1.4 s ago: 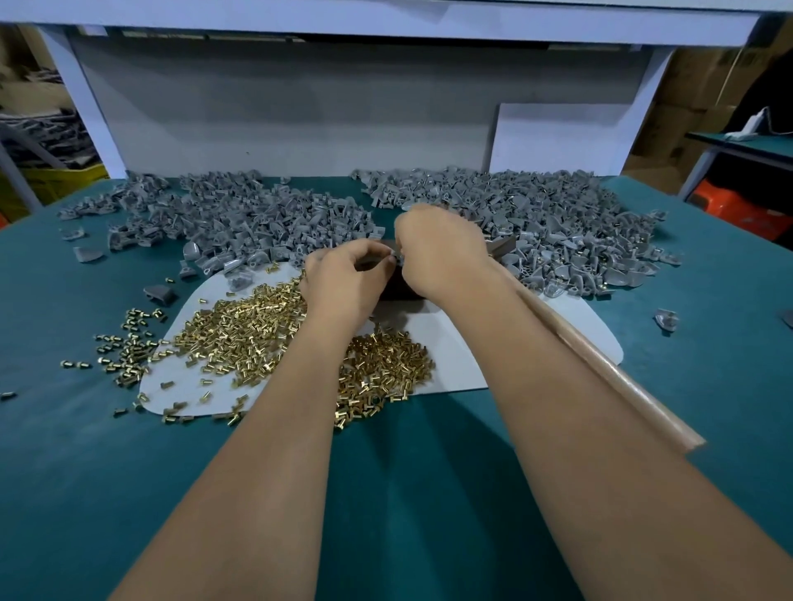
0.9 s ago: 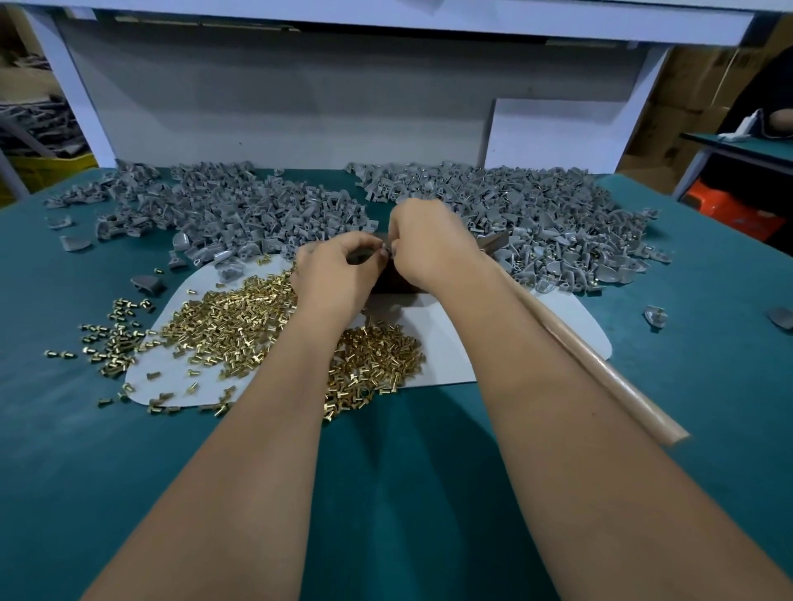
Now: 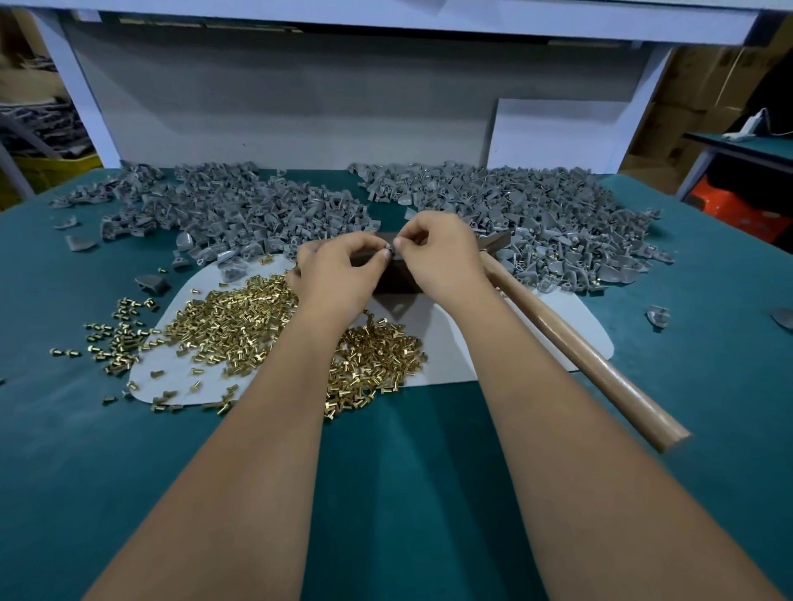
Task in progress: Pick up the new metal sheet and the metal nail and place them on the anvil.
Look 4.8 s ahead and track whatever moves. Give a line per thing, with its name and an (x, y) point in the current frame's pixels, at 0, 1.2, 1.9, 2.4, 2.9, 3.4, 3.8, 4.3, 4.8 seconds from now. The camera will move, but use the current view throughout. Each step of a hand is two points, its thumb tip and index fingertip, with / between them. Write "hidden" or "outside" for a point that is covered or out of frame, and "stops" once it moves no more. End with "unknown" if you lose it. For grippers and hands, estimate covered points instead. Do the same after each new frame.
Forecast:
right hand: (396, 236)/(396, 243) (442, 220)/(419, 219) (400, 233)/(397, 243) (402, 238)/(395, 245) (401, 236)/(397, 245) (408, 233)/(402, 247) (424, 218)/(410, 242) (402, 240)/(394, 245) (405, 243)/(396, 247)

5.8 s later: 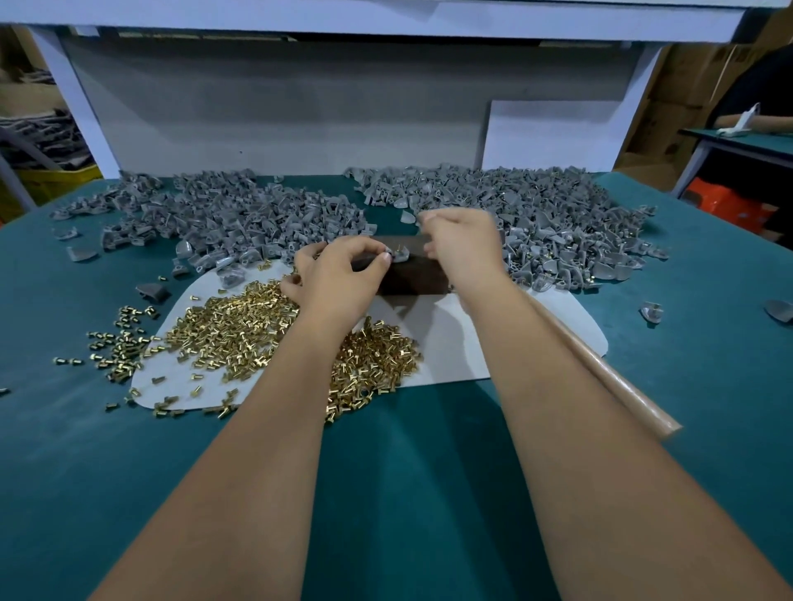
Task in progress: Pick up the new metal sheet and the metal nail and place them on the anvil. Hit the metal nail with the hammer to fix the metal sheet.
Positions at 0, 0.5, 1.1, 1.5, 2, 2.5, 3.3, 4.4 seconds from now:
wooden-handled hammer: (560, 330) (547, 319) (554, 269) (537, 255) (530, 297) (524, 302) (518, 296) (525, 284)
right hand: (427, 218)/(411, 229) (497, 290)/(510, 289) (488, 220)/(475, 177) (482, 214)/(469, 159) (477, 260)/(456, 204) (474, 266)/(457, 202) (472, 271)/(453, 206) (481, 253)/(470, 189)

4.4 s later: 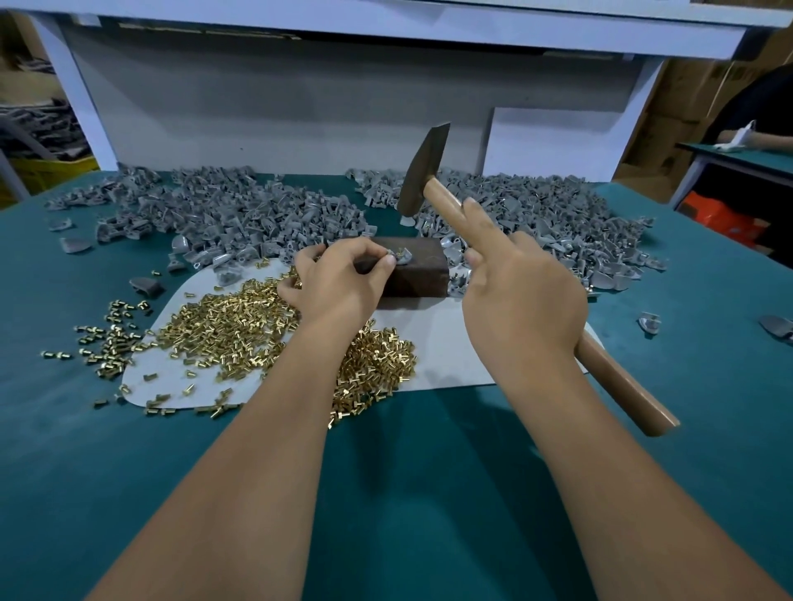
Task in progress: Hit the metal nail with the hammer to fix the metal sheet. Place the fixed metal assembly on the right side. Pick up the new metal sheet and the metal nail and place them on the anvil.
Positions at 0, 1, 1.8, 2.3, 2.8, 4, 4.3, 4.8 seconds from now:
wooden-handled hammer: (528, 291) (546, 311) (565, 336) (547, 351) (547, 351) (546, 342) (546, 340) (575, 322)
right hand: (482, 258)/(473, 194) (503, 266)/(501, 213) (527, 295)/(517, 289) (397, 238)/(388, 242) (401, 238)/(399, 251) (465, 237)/(448, 248) (495, 279)/(525, 314) (531, 268)/(544, 272)

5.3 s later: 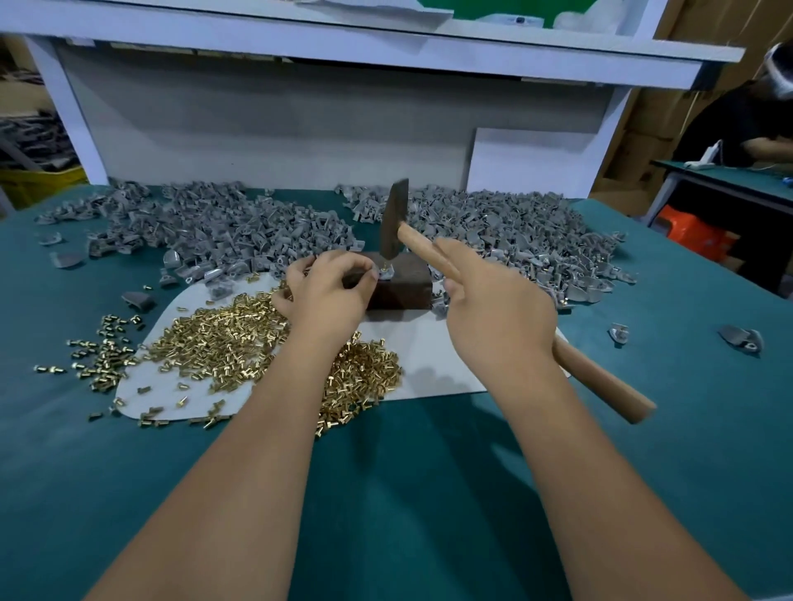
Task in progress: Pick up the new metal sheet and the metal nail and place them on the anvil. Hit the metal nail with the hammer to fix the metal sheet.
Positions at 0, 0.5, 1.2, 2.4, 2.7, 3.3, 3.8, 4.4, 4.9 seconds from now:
wooden-handled hammer: (506, 311) (502, 291) (501, 314) (551, 357) (543, 354) stops
small grey metal sheet: (385, 273) (386, 271) (385, 271) (390, 275) (392, 286) hidden hidden (401, 299) (411, 284)
small brass nail: (387, 268) (387, 268) (387, 268) (391, 270) hidden hidden hidden hidden (410, 278)
left hand: (378, 265)/(379, 277) (378, 268)/(376, 279) (377, 267)/(381, 276) (382, 271)/(383, 280) (381, 283)/(387, 294) (384, 298)/(403, 288) (383, 297)/(402, 297) (393, 290)/(401, 299) (399, 281)/(403, 282)
right hand: (455, 273)/(439, 235) (465, 270)/(450, 195) (457, 285)/(434, 217) (461, 288)/(461, 267) (390, 306)/(392, 267) (384, 313)/(389, 300) (385, 308)/(390, 305) (390, 305)/(397, 298) (407, 290)/(412, 274)

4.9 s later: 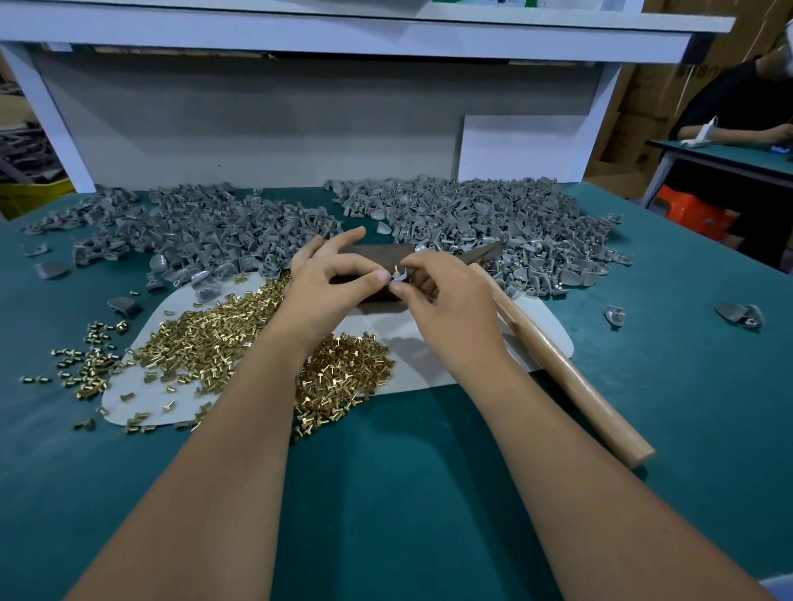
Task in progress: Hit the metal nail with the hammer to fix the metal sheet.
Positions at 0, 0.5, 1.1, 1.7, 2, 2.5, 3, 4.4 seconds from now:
wooden-handled hammer: (537, 341) (537, 341) (536, 301) (484, 274) (484, 280) (483, 268) (478, 297) (492, 294)
small grey metal sheet: (399, 276) (384, 261) (373, 262) stops
small brass nail: (398, 270) (386, 256) (375, 257) (375, 257) (375, 257) (375, 257) (375, 257) hidden
left hand: (387, 274)/(390, 274) (374, 259)/(373, 263) (364, 259)/(361, 264) stops
right hand: (395, 282)/(399, 266) (440, 268)/(456, 247) (503, 264)/(512, 258) (439, 251)/(411, 189) (438, 265)/(400, 201) (453, 274)/(421, 205) (449, 292)/(416, 227) (445, 264)/(415, 206)

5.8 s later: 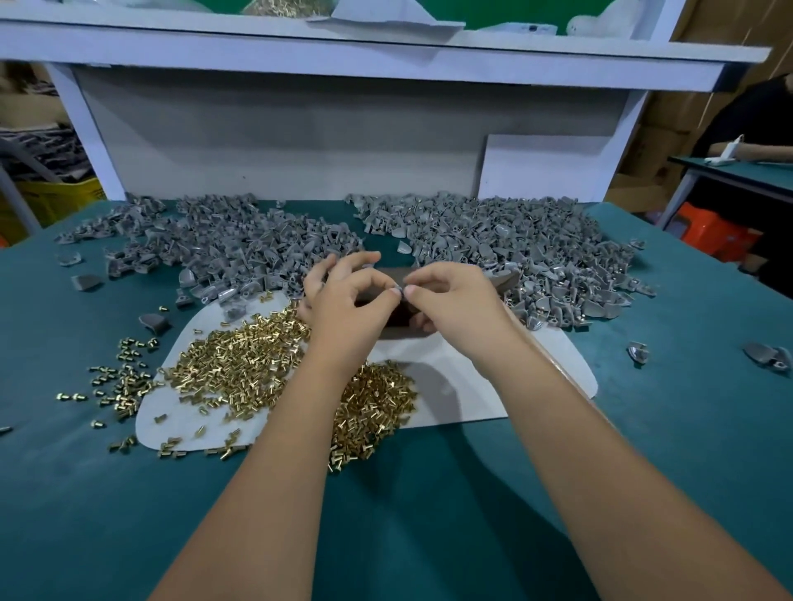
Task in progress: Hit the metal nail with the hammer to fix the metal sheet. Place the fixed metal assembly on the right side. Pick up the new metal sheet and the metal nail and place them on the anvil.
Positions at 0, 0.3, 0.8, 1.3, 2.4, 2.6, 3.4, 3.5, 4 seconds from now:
small grey metal sheet: hidden hidden hidden hidden (331, 265) (339, 272) (363, 265) (369, 271) (363, 286)
left hand: (397, 289)/(401, 299) (387, 277)/(395, 280) (366, 272)/(362, 282) (287, 260)/(289, 218) (329, 270)/(343, 251) (344, 275)/(356, 258) (366, 272)/(372, 253) (371, 278)/(377, 260) (361, 272)/(358, 277)
right hand: (405, 290)/(398, 283) (460, 233)/(496, 195) (394, 295)/(396, 253) (366, 316)/(352, 305) (366, 317)/(363, 279) (380, 312)/(365, 285) (337, 339)/(361, 347) (337, 354)/(349, 340) (346, 349)/(344, 349)

